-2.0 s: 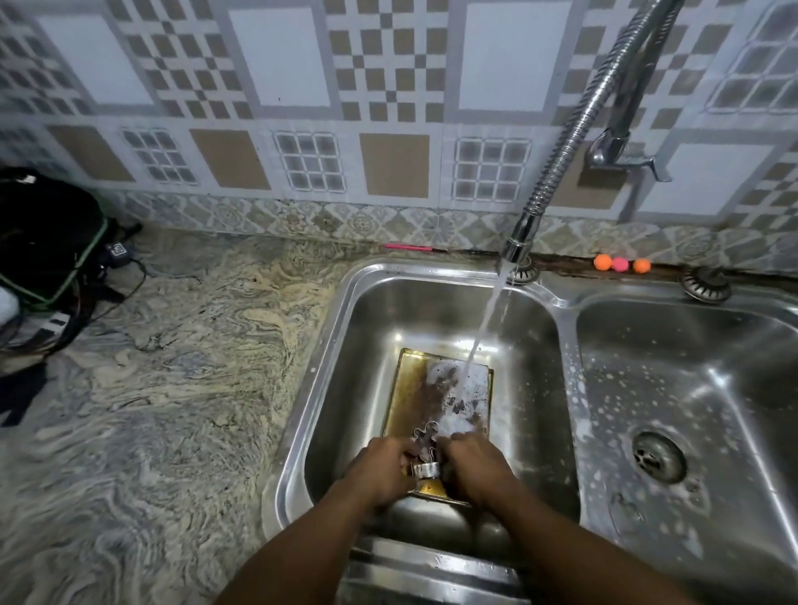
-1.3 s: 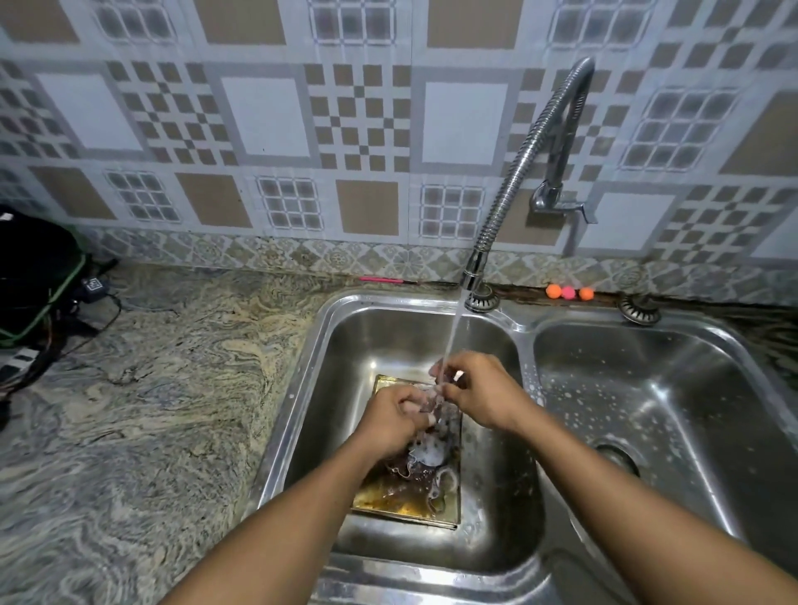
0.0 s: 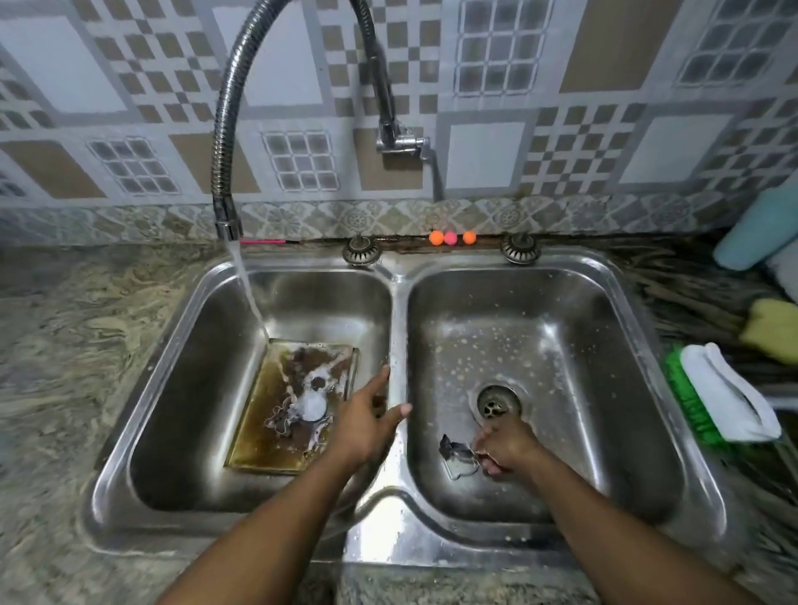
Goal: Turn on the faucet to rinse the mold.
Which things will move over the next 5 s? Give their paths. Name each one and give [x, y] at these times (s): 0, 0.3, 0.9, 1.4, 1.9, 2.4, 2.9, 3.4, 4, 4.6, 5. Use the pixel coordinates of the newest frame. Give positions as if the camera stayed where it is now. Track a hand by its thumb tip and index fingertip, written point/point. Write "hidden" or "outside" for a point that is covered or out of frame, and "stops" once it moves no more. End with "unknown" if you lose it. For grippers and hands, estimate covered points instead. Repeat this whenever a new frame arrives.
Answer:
small metal cookie mold: [284, 418] [284, 418] [266, 415] [268, 374] [253, 353] [266, 340] [441, 396] [455, 469] hidden hidden hidden
round metal cookie mold: hidden hidden hidden hidden hidden hidden hidden hidden [318, 395] [261, 365] [272, 350]
left hand: [410, 406]/[387, 364] [382, 414]/[372, 385] [262, 427]/[265, 411] [284, 391]/[289, 372] [260, 351]/[261, 335] [269, 337]/[270, 323] [400, 402]/[378, 366] [379, 442]/[373, 423] [259, 442]/[261, 429] [269, 376]/[275, 355] [268, 370]/[273, 345]
right hand: [488, 454]/[488, 455] [466, 447]/[482, 451] [324, 404]/[323, 403] [288, 381]/[285, 362] [271, 358]/[253, 333] [289, 348]/[271, 319] [464, 406]/[453, 392] [452, 429]/[450, 425] [322, 434]/[322, 416] [267, 359]/[260, 352] [273, 346]/[272, 343]

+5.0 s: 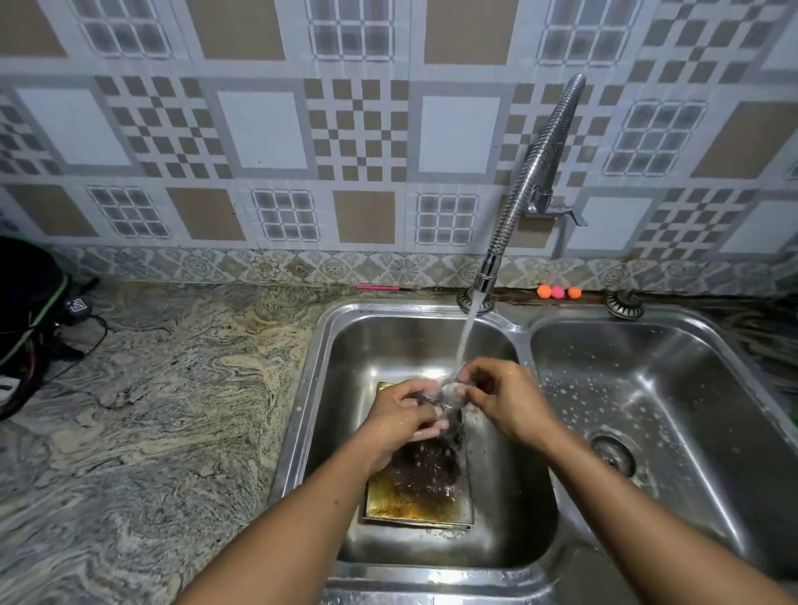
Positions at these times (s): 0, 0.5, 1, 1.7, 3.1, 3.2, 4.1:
round metal cookie mold: [450, 394] [500, 397] [598, 520] hidden hidden hidden hidden
small metal cookie mold: hidden hidden hidden hidden [454, 389] [463, 380] [597, 520]
left hand: [442, 414]/[441, 389] [484, 399]/[469, 385] [573, 475]/[537, 435] [428, 461]/[419, 449] [445, 396]/[441, 380] [457, 385]/[452, 380] [567, 477]/[530, 430]
right hand: [457, 391]/[459, 388] [517, 406]/[516, 397] [611, 525]/[612, 527] [464, 451]/[455, 440] [464, 378]/[461, 390] [474, 369]/[473, 386] [616, 536]/[617, 548]

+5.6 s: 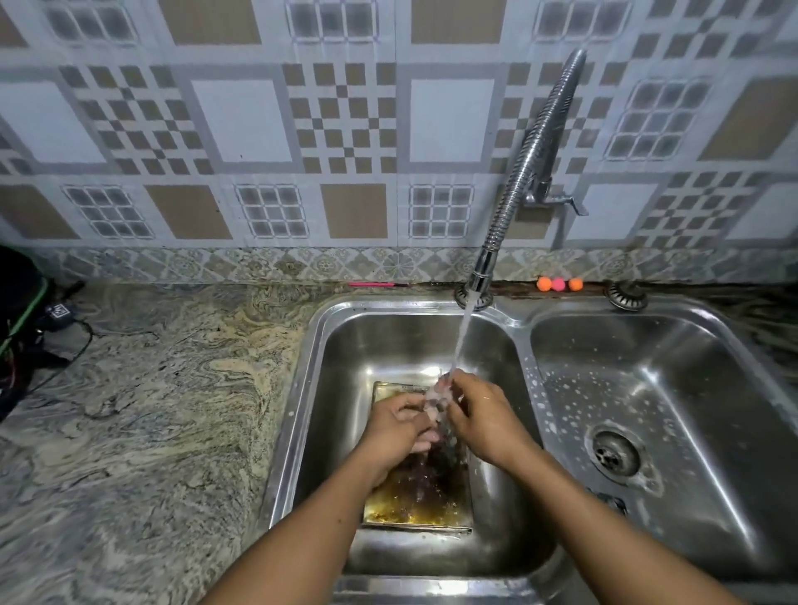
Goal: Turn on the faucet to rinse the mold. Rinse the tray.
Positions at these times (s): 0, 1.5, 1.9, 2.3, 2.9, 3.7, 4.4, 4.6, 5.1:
stained golden baking tray: [419, 458] [419, 458] [417, 453] [420, 438] [443, 427] [456, 447] [424, 407] [446, 411] [488, 417]
left hand: [436, 412]/[433, 403] [503, 463]/[487, 446] [389, 488]/[377, 463] [379, 451]/[373, 439] [421, 384]/[409, 388] [438, 415]/[435, 346] [381, 390]/[373, 346] [403, 392]/[413, 338] [459, 376]/[448, 316]
right hand: [448, 402]/[440, 395] [589, 432]/[586, 440] [465, 490]/[465, 467] [470, 453]/[482, 446] [470, 411]/[471, 399] [486, 357]/[494, 330] [481, 377]/[462, 336] [504, 382]/[485, 340] [540, 362]/[529, 327]

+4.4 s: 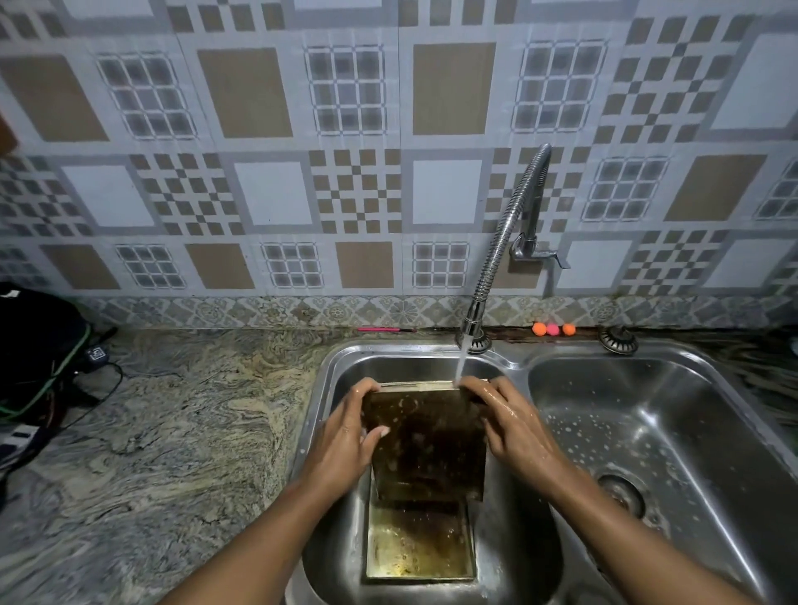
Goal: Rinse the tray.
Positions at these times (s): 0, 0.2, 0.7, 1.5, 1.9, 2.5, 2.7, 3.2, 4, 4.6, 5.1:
stained golden baking tray: [426, 443] [447, 447] [487, 453] [434, 438] [461, 468] [455, 405] [460, 404] [479, 376] [558, 433] [663, 492] [654, 482]
left hand: [387, 427]/[380, 384] [407, 428]/[415, 377] [458, 413]/[448, 358] [449, 439]/[422, 378] [450, 438]/[454, 404] [403, 384]/[406, 364] [402, 389]/[399, 367] [443, 407]/[423, 371] [506, 427]/[500, 399] [629, 497]/[616, 480] [652, 500]/[642, 473]
right hand: [478, 413]/[459, 375] [500, 419]/[480, 379] [530, 399]/[519, 367] [418, 355]/[420, 335] [449, 380]/[446, 388] [483, 400]/[502, 384] [498, 408]/[511, 390] [536, 386]/[535, 347] [614, 444]/[613, 409] [712, 503]/[697, 483] [686, 498]/[684, 484]

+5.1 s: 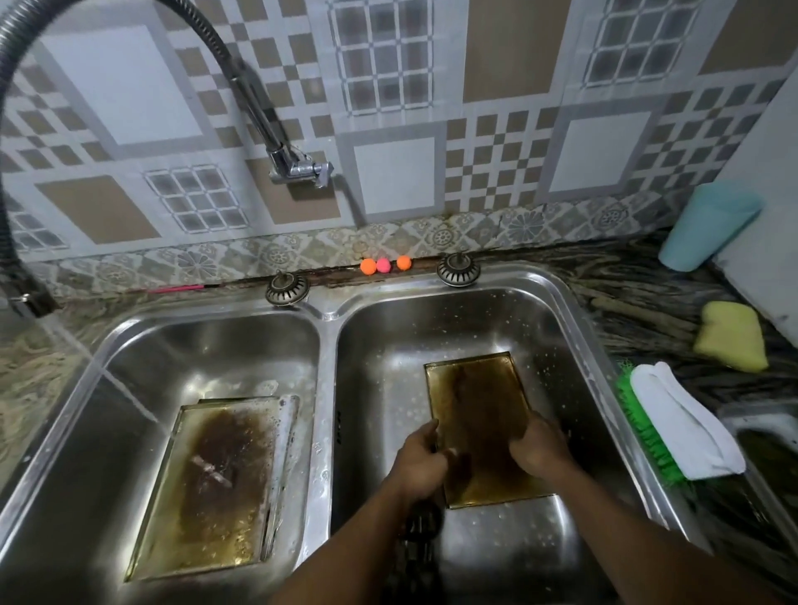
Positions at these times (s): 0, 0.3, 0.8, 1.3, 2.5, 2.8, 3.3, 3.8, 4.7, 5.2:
stained golden baking tray: [212, 484] [212, 484] [209, 484] [203, 466] [152, 475] [98, 442] [142, 448] [165, 450] [168, 411] [217, 354]
left hand: [457, 457]/[457, 425] [366, 407]/[378, 400] [168, 503]/[173, 483] [142, 479]/[150, 469] [111, 453]/[87, 390] [70, 437]/[23, 388] [107, 432]/[70, 377] [148, 406]/[107, 326] [123, 401]/[101, 350] [170, 363]/[146, 318]
right hand: [512, 442]/[520, 424] [445, 398]/[440, 384] [221, 509]/[242, 487] [251, 478]/[245, 470] [199, 384]/[207, 348] [91, 404]/[79, 361] [207, 420]/[156, 373] [171, 376]/[158, 345] [143, 372]/[168, 334] [265, 372]/[241, 334]

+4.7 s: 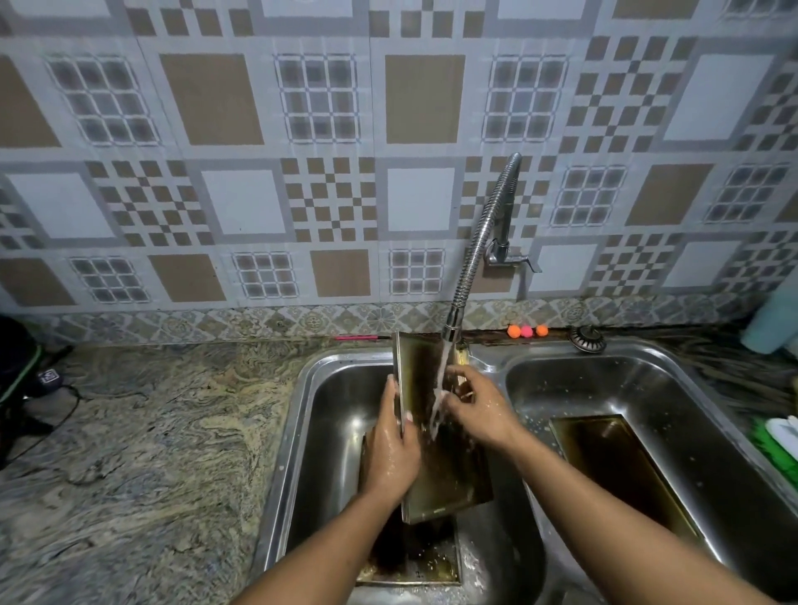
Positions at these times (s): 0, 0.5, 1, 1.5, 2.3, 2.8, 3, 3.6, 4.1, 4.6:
stained golden baking tray: [440, 427] [483, 384] [551, 376] [634, 469] [626, 478] stops
stained golden baking tray: [411, 530] [411, 530] [411, 530] [411, 530] [411, 530] [406, 503] [405, 501] [419, 474] [443, 457] [450, 479]
left hand: [408, 416]/[389, 375] [442, 389]/[422, 354] [514, 402]/[475, 370] [613, 487]/[606, 469] [511, 433]/[527, 430] [374, 526]/[381, 526] [362, 527]/[372, 522] [371, 479]/[382, 474] [443, 410]/[384, 367] [432, 441]/[420, 398]
right hand: [437, 392]/[442, 366] [536, 397]/[527, 367] [615, 390]/[606, 354] [662, 481]/[649, 462] [554, 420]/[547, 418] [435, 527]/[432, 514] [426, 524]/[434, 525] [461, 477]/[456, 465] [449, 473]/[455, 440] [467, 407]/[479, 381]

